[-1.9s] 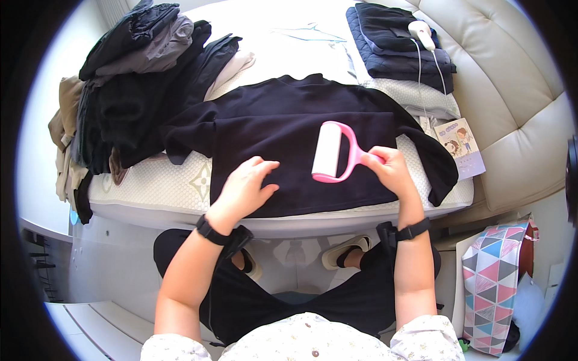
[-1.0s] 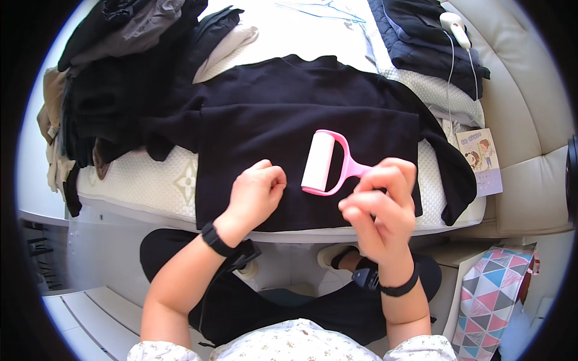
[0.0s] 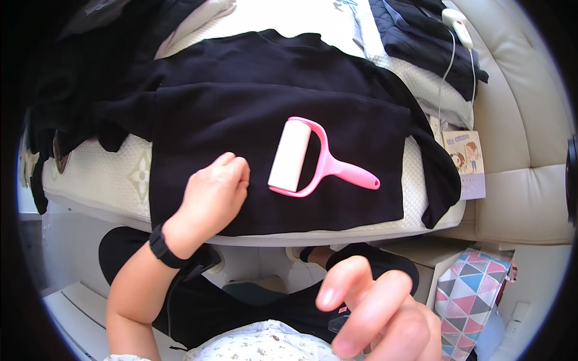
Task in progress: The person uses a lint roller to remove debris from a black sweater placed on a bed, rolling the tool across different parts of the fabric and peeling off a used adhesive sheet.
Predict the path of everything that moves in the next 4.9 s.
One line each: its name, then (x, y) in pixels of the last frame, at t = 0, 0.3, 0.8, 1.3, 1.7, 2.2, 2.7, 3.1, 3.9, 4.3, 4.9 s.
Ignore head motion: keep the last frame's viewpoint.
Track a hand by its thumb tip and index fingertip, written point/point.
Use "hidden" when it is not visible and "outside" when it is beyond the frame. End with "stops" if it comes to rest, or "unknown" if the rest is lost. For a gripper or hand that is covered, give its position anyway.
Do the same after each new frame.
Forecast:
pink lint roller: (314, 161) (314, 161) (322, 160) (386, 162) (205, 114) (347, 122) (445, 163) (292, 121) (225, 132) (243, 160) (271, 151)
left hand: (239, 182)/(240, 181) (227, 180)/(226, 178) (210, 182)/(214, 146) (187, 199)/(178, 145) (176, 175)/(168, 125) (176, 175)/(163, 137) (170, 177)/(164, 139) (166, 138)/(177, 104) (155, 102)/(172, 102) (159, 107)/(176, 104) (184, 152)/(188, 138)
right hand: outside (366, 297)/(380, 288) (352, 185)/(353, 166) (403, 193)/(407, 175) (230, 126)/(248, 113) (372, 141)/(372, 121) (451, 191)/(454, 176) (326, 146)/(330, 118) (268, 156)/(261, 123) (281, 170)/(274, 146) (307, 174)/(304, 150)

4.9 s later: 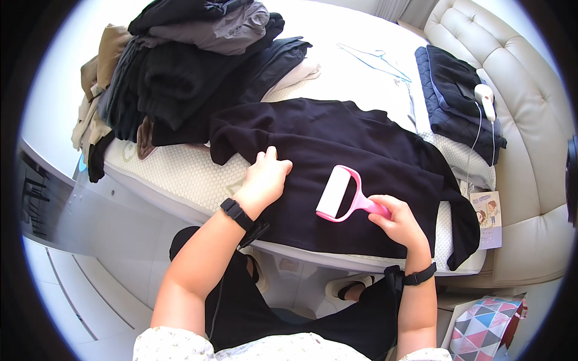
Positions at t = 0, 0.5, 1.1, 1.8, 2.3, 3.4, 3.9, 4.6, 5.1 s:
pink lint roller: (349, 197) (347, 196) (346, 197) (347, 197) (378, 174) (300, 217) (359, 221) (345, 227) (347, 225)
left hand: (277, 184)/(283, 173) (275, 178)/(277, 178) (270, 176)/(269, 175) (278, 204)/(282, 198) (265, 211)/(275, 187) (264, 218)/(273, 176) (268, 212)/(282, 188) (282, 205)/(284, 202) (280, 197)/(280, 199)
right hand: (371, 217)/(371, 199) (369, 219)/(369, 200) (368, 218)/(368, 200) (368, 218)/(368, 201) (399, 202)/(396, 182) (325, 224)/(323, 214) (385, 227)/(380, 219) (369, 235)/(366, 225) (370, 236)/(367, 225)

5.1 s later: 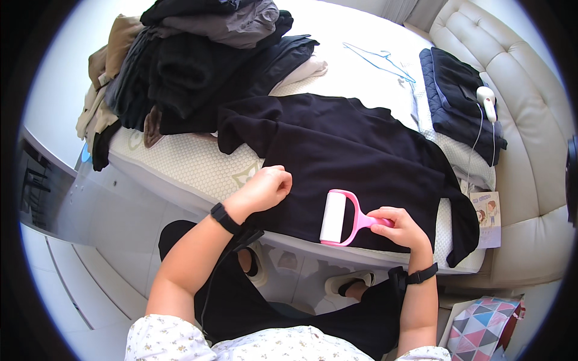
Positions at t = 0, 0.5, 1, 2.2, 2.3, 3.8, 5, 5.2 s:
pink lint roller: (349, 218) (348, 218) (348, 218) (358, 218) (368, 220) (455, 232) (455, 224) (469, 223)
left hand: (284, 189)/(285, 190) (286, 192)/(287, 189) (286, 189)/(287, 188) (282, 202)/(282, 195) (286, 202)/(286, 195) (259, 205)/(267, 167) (292, 198)/(301, 145) (298, 199)/(308, 147)
right hand: (372, 229)/(369, 218) (370, 230)/(367, 219) (371, 230)/(368, 219) (385, 227)/(379, 218) (394, 228)/(388, 220) (466, 242)/(464, 255) (468, 229)/(468, 242) (480, 232)/(475, 248)

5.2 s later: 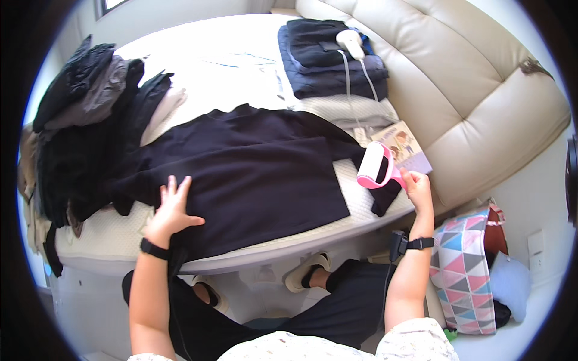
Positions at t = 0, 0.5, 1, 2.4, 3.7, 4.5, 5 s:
pink lint roller: (381, 167) (227, 179) (356, 191) (325, 133) (311, 184) (261, 203) (371, 203)
left hand: (201, 226)/(189, 177) (209, 225)/(201, 202) (209, 227)/(199, 206) (223, 227)/(223, 185) stops
right hand: (398, 169)/(403, 186) (243, 178)/(256, 177) (375, 195)/(378, 196) (341, 149)/(341, 153) (334, 190)/(335, 186) (283, 200)/(289, 198) (392, 207)/(390, 210)

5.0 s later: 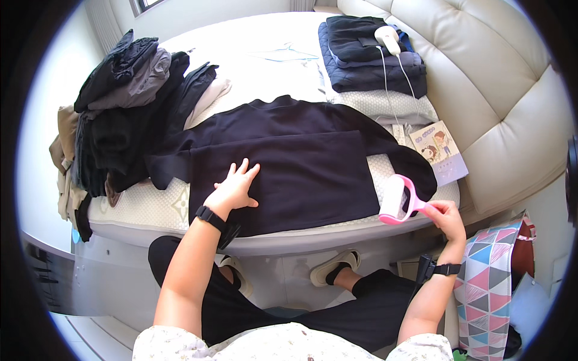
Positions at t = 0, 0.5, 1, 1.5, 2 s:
pink lint roller: (404, 201) (373, 202) (362, 199) (326, 195) (382, 197)
left hand: (253, 208)/(258, 167) (273, 191)/(274, 187) (270, 191)/(272, 191) (271, 220)/(268, 198) (264, 229)/(262, 199)
right hand: (424, 208)/(422, 211) (397, 211)/(396, 206) (388, 208)/(386, 200) (351, 198)/(352, 192) (400, 201)/(399, 198)

